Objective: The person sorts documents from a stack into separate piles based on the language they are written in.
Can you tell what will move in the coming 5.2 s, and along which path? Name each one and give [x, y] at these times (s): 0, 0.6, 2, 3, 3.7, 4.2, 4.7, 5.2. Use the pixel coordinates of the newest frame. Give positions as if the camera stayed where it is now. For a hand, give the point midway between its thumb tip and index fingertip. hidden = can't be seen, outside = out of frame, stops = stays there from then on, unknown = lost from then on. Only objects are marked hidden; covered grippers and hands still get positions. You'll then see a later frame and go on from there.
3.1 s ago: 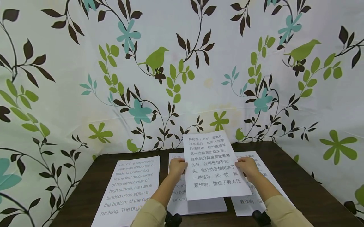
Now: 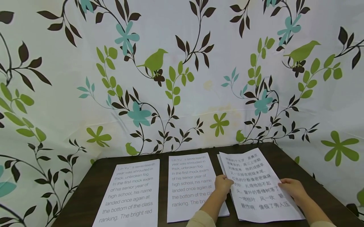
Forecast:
left hand: [232, 183] [228, 183] [198, 167] [173, 167] [163, 177] [165, 180] [166, 179] [166, 183]
right hand: [282, 186] [284, 184] [268, 159] [230, 163] [221, 177] [216, 185] stops

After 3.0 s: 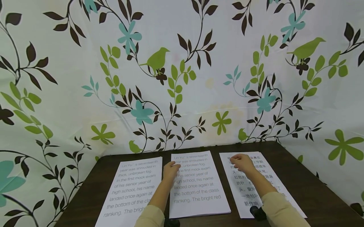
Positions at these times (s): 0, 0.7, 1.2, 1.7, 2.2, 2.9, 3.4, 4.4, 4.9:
white sheet with English text: [196, 181] [196, 181] [196, 181] [196, 180] [196, 180] [194, 178] [187, 169] [161, 162] [146, 164]
left hand: [175, 165] [166, 174] [168, 177] [168, 176] [168, 180] [166, 179] [158, 173] [132, 167] [115, 168]
right hand: [232, 161] [223, 175] [218, 182] [218, 179] [220, 181] [217, 181] [211, 172] [185, 164] [170, 166]

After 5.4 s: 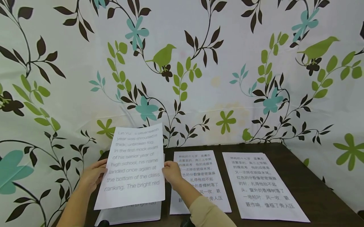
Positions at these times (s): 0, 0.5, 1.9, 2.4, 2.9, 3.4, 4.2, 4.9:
white sheet with English text: [135, 164] [128, 170] [136, 186] stops
left hand: [103, 167] [96, 173] [105, 186] [104, 181] [106, 175] [120, 168] [144, 165] [160, 169]
right hand: [159, 170] [151, 176] [158, 190] [160, 188] [165, 183] [183, 174] [209, 167] [226, 170]

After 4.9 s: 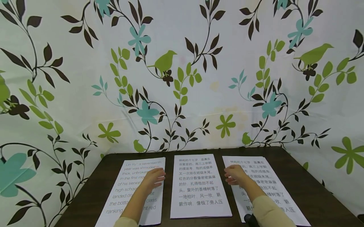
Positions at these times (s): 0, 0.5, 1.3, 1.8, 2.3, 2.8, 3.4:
left hand: [160, 172] [166, 178] [170, 179] [171, 177] [172, 183] [172, 187] [173, 184]
right hand: [226, 173] [226, 180] [223, 180] [223, 177] [221, 177] [220, 184] [222, 181]

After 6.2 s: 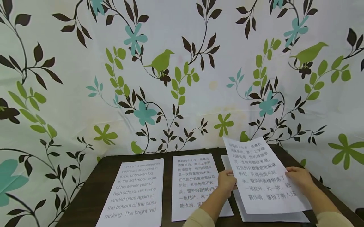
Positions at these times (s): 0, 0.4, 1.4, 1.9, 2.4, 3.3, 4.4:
white sheet with Chinese text: [260, 174] [258, 179] [259, 185] stops
left hand: [237, 179] [237, 183] [236, 192] [234, 192] [227, 185] [205, 175] [175, 178]

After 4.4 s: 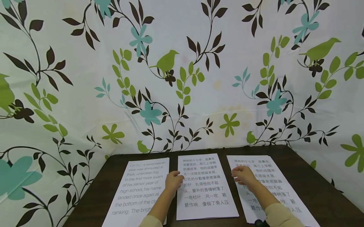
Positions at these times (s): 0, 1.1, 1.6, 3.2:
white sheet with Chinese text: [203, 184] [203, 184] [202, 182] [211, 174]
left hand: [179, 177] [174, 181] [172, 180] [183, 176]
right hand: [233, 175] [228, 182] [227, 178] [235, 175]

